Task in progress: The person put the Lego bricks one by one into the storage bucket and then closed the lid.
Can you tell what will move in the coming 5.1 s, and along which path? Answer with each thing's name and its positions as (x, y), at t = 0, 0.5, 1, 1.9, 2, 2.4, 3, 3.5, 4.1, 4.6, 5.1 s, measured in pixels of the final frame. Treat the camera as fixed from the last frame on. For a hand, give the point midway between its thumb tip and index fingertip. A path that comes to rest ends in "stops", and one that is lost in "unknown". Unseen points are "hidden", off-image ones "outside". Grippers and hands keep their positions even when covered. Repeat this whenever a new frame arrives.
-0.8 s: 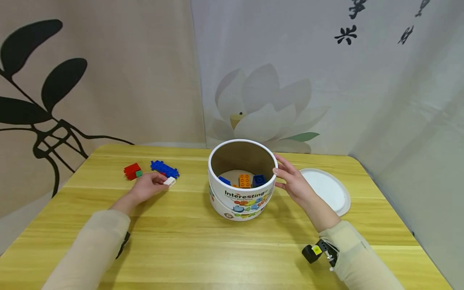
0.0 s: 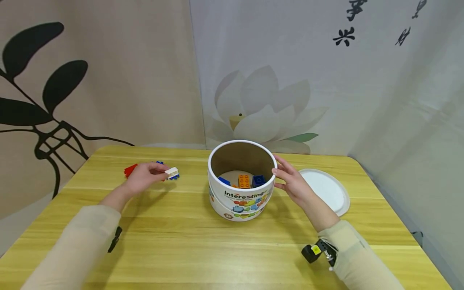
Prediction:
white Lego brick: (172, 172) (180, 161) (187, 151) (217, 150) (221, 150) (232, 153) hidden hidden hidden hidden hidden
large red Lego brick: (130, 170) (130, 170) (130, 170) (130, 170) (130, 170) (130, 170) (130, 170) (130, 170) (130, 170) (132, 169) (131, 159)
left hand: (166, 173) (174, 161) (180, 151) (209, 150) (213, 151) (225, 153) (200, 144) (141, 148) (123, 168) (124, 171) (123, 159)

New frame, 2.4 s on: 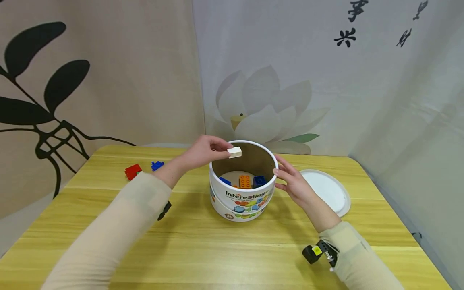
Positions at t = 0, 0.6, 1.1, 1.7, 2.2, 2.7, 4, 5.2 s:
large red Lego brick: (133, 171) (133, 171) (133, 171) (133, 171) (134, 169) (133, 158) (174, 131) (231, 147)
left hand: (227, 153) (202, 144) (142, 148) (123, 168) (124, 171) (124, 159) (168, 131) (225, 146)

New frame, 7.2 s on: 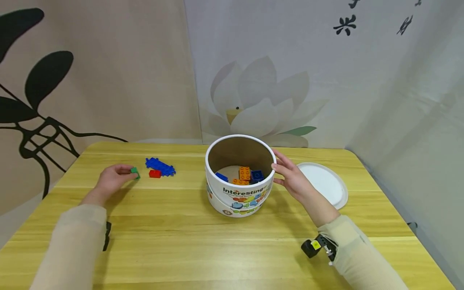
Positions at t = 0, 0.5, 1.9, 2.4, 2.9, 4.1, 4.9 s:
small green Lego brick: (135, 172) (136, 162) (194, 138) (222, 142) hidden hidden hidden
left hand: (132, 171) (134, 160) (191, 135) (218, 140) (220, 141) (152, 172) (152, 171)

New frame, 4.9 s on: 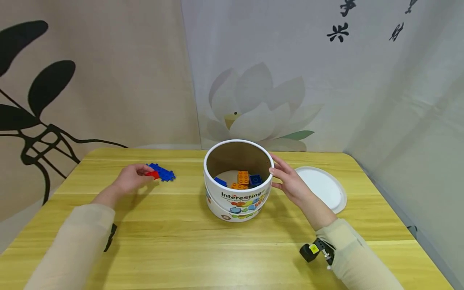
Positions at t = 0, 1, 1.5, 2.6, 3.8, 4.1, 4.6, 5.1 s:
small red Lego brick: (153, 174) (162, 151) (188, 145) hidden hidden hidden hidden hidden
long blue Lego piece: (162, 172) (162, 172) (162, 172) (162, 172) (161, 176) (161, 180) (156, 170) (154, 159)
left hand: (151, 175) (160, 151) (185, 146) (204, 149) (156, 176) (152, 182) (153, 171) (151, 159)

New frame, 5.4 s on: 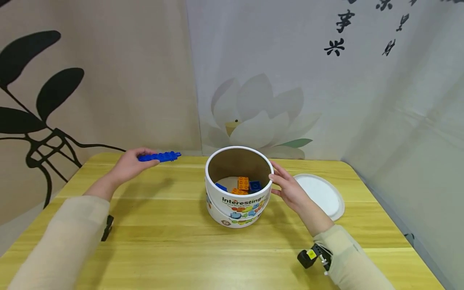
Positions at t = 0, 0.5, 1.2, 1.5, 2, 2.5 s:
long blue Lego piece: (160, 156) (173, 147) (211, 147) (227, 150) (235, 162) (235, 189)
left hand: (155, 157) (168, 148) (205, 147) (220, 150) (229, 159) (234, 157)
right hand: (266, 169) (266, 169) (266, 169) (265, 168) (266, 168) (276, 166)

